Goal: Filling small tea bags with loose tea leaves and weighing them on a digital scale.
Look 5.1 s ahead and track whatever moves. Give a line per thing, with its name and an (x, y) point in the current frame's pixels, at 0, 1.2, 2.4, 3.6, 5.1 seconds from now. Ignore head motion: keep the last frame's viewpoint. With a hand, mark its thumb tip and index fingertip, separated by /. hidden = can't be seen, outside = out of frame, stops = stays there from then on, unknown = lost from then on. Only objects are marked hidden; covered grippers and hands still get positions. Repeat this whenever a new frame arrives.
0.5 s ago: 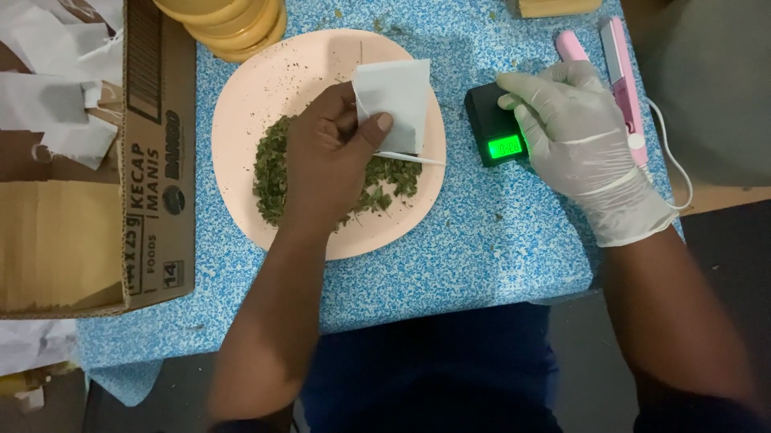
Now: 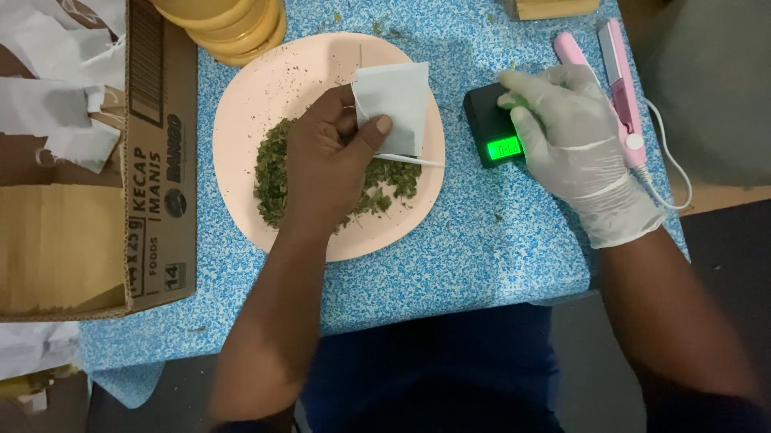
white filled tea bag: (393, 109) (393, 109) (395, 109) (397, 101) (500, 85)
right hand: (523, 107)/(508, 76) (555, 134)/(537, 107) (583, 118)/(582, 79) (430, 115)/(441, 46) (525, 94)/(544, 30)

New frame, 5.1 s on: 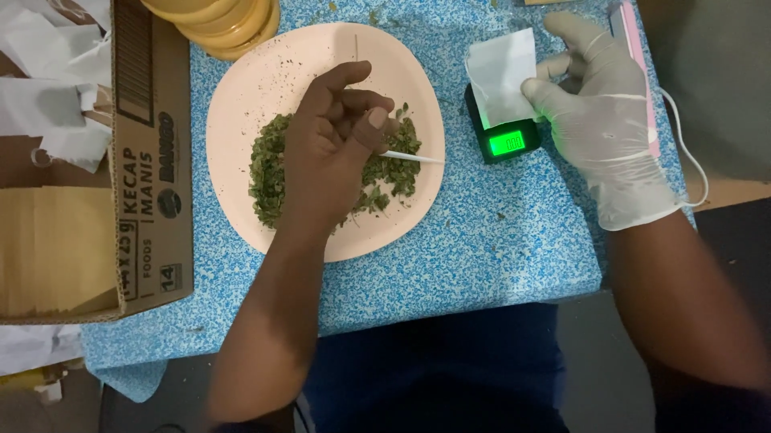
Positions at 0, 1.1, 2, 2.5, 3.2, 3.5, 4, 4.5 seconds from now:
left hand: (375, 111)/(367, 73) (372, 107)/(362, 70) (371, 107)/(360, 66) (372, 106)/(361, 67) (372, 108)/(362, 69) (374, 107)/(363, 69) (372, 107)/(363, 70) (362, 107)/(351, 68)
right hand: (529, 87)/(550, 18) (563, 69)/(567, 25) (565, 67)/(559, 35) (566, 65)/(559, 36) (564, 67)/(557, 38) (563, 69)/(556, 43) (560, 72)/(549, 46) (523, 44)/(518, 20)

